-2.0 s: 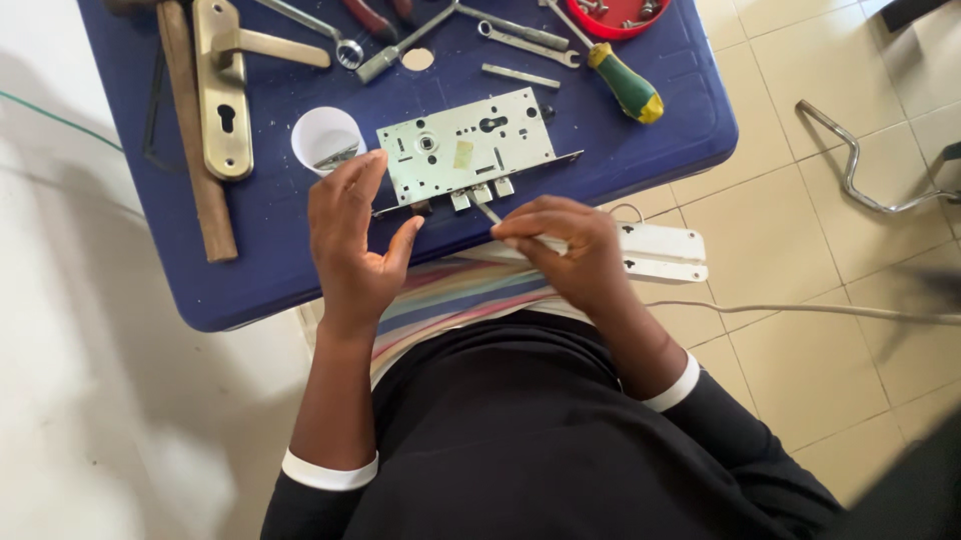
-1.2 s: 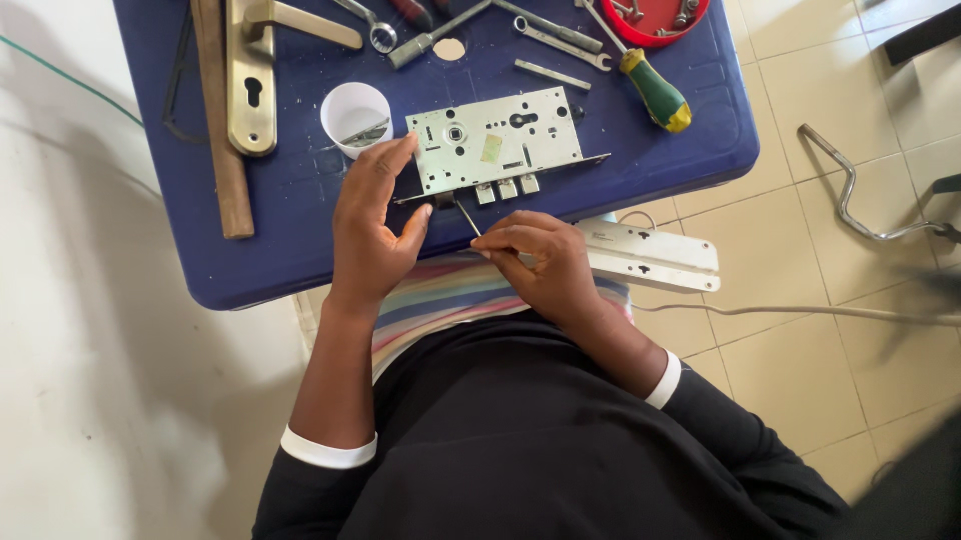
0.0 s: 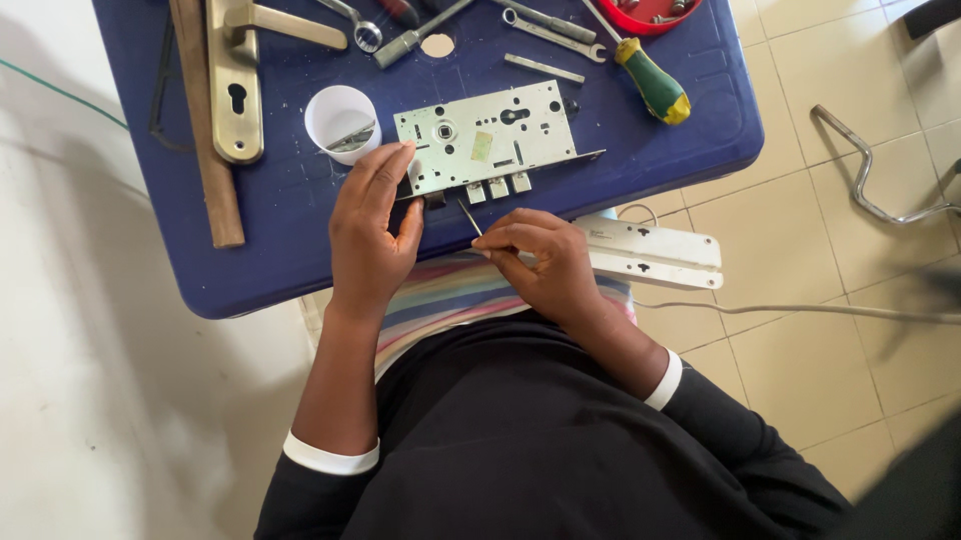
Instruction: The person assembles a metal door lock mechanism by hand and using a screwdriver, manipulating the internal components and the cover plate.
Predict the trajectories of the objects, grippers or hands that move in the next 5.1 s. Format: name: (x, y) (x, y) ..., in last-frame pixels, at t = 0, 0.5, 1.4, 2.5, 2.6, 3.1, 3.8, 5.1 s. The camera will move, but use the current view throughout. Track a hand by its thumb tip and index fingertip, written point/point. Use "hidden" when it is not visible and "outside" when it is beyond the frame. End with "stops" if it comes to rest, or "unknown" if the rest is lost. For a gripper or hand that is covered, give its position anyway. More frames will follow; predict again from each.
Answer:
thin metal pin: (470, 219) (473, 218) (474, 217) (568, 129) (568, 128) (577, 127) stops
left hand: (418, 203)/(411, 144) (416, 202)/(414, 152) (420, 206)/(412, 160) (419, 198)/(408, 201) (420, 200)/(407, 201) (420, 198)/(411, 194) (422, 199)/(412, 182) (417, 193)/(413, 192)
right hand: (489, 249)/(478, 240) (491, 247)/(481, 238) (492, 247)/(482, 238) (583, 157)/(580, 154) (585, 157)/(582, 154) (596, 151)/(597, 148) stops

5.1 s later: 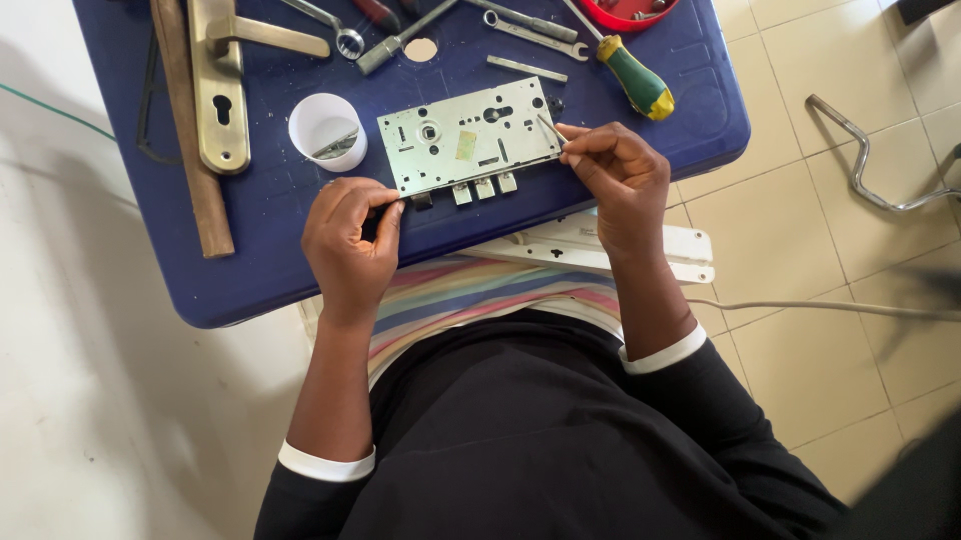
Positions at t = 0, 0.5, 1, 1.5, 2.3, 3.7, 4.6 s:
thin metal pin: (553, 129) (550, 127) (551, 129) (562, 121) (471, 122) (553, 133) (550, 121)
left hand: (397, 201)/(393, 201) (398, 202)/(392, 197) (401, 204)/(393, 199) (400, 201)/(389, 204) (362, 208)/(341, 175) (379, 214)/(354, 163) (376, 203)/(337, 160)
right hand: (568, 154)/(572, 151) (570, 153)/(571, 145) (571, 154)/(571, 147) (581, 148)/(582, 140) (522, 133)/(523, 121) (575, 152)/(580, 147) (589, 112)/(586, 104)

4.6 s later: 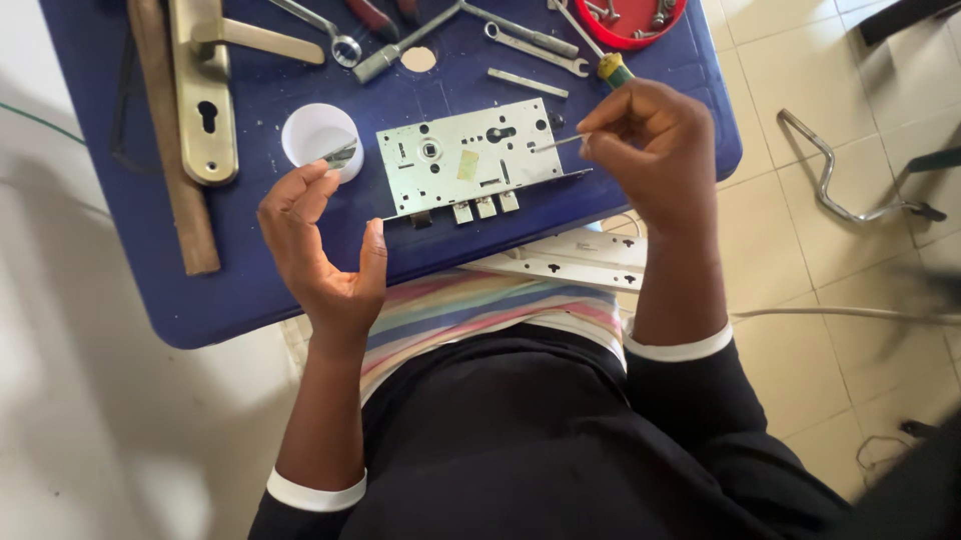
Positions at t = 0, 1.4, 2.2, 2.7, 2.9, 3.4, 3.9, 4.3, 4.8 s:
metal lock cover plate: (468, 156) (468, 156) (468, 156) (474, 160) (472, 159) (456, 73) outside (365, 23) (365, 23)
thin metal pin: (557, 144) (324, 151) stops
left hand: (375, 221)/(336, 178) (368, 227)/(305, 174) (409, 234)/(387, 199) (413, 233)/(388, 191) (420, 234)/(390, 190) (386, 154)/(352, 109) outside (398, 218)/(358, 176) (394, 234)/(387, 223)
right hand: (592, 134)/(590, 126) (404, 142)/(389, 125) (568, 196)/(572, 150) (553, 189)/(570, 153) (548, 195)/(563, 155) (572, 108)/(576, 82) (464, 36)/(468, 18) (561, 155)/(571, 120) (580, 188)/(583, 169)

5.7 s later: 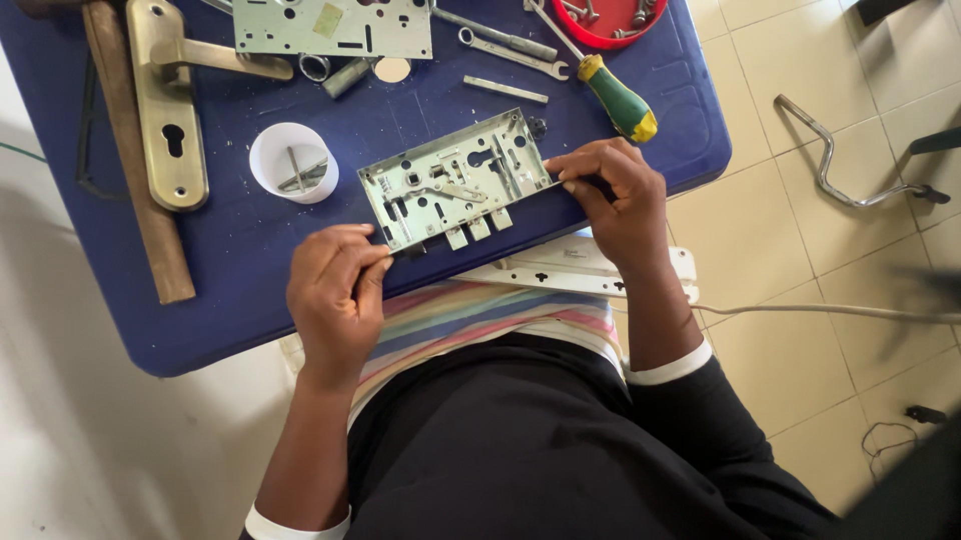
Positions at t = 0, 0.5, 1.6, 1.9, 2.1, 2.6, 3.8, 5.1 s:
mortise lock case with bolts: (456, 181) (456, 175) (449, 176) (450, 176) (449, 177) (449, 178) (450, 173) (438, 154)
right hand: (568, 183)/(563, 173) (576, 183)/(579, 181) (578, 183)/(582, 179) (580, 179)/(583, 175) (579, 180)/(582, 176) (578, 181)/(579, 176) (571, 185)/(575, 181) (547, 198)/(558, 174)

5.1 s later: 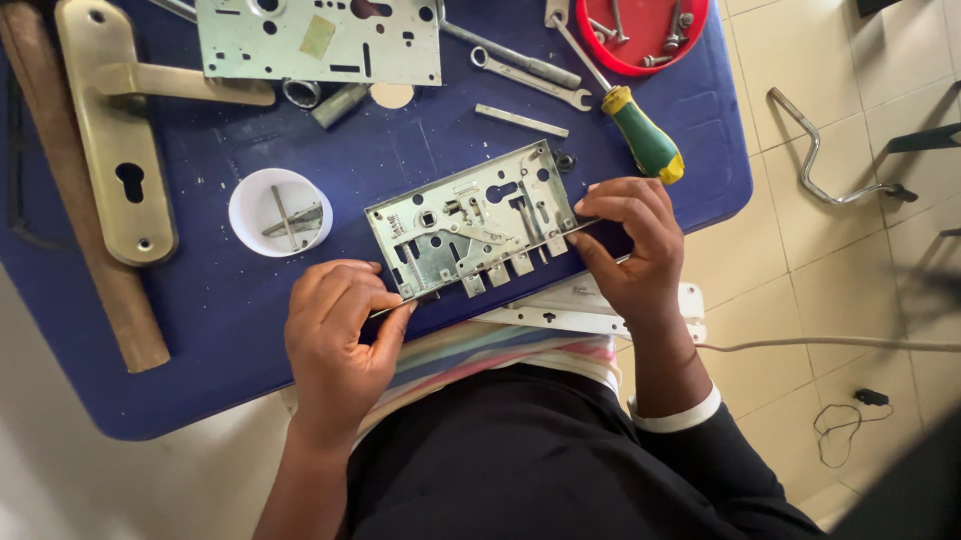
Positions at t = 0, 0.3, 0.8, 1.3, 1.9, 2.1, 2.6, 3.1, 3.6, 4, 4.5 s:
right hand: (570, 234)/(586, 213) (569, 236)/(572, 218) (571, 230)/(573, 214) (576, 231)/(583, 217) (563, 246)/(581, 217) (560, 251)/(579, 217) (543, 267)/(557, 259) (550, 278)/(584, 268) (539, 265)/(564, 268) (530, 266)/(561, 261) (546, 260)/(558, 266)

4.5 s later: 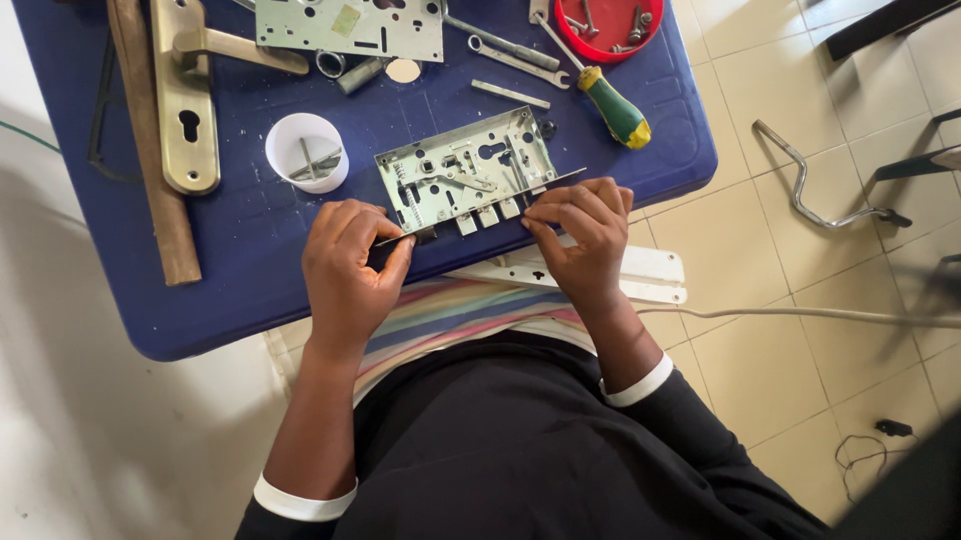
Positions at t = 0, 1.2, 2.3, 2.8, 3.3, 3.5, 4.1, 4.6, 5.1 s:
mortise lock case with bolts: (466, 172) (467, 170) (464, 153) (470, 151) (474, 161) (479, 160) (469, 207) (448, 218) (439, 194)
thin metal pin: (521, 183) (548, 207) (316, 141) stops
left hand: (408, 240)/(391, 237) (407, 236)/(387, 233) (404, 215)/(385, 213) (401, 204)/(385, 208) (426, 222)/(403, 224) (432, 232)/(410, 237) (386, 184)/(409, 123) (440, 143)/(455, 159) (435, 120)/(450, 136)
right hand: (524, 216)/(533, 218) (571, 225)/(577, 221) (560, 178)/(563, 145) (557, 160)/(556, 136) (563, 160)/(560, 144) (569, 158)/(570, 142) (566, 147)/(567, 137) (537, 140)/(518, 109) (570, 75)/(565, 52)

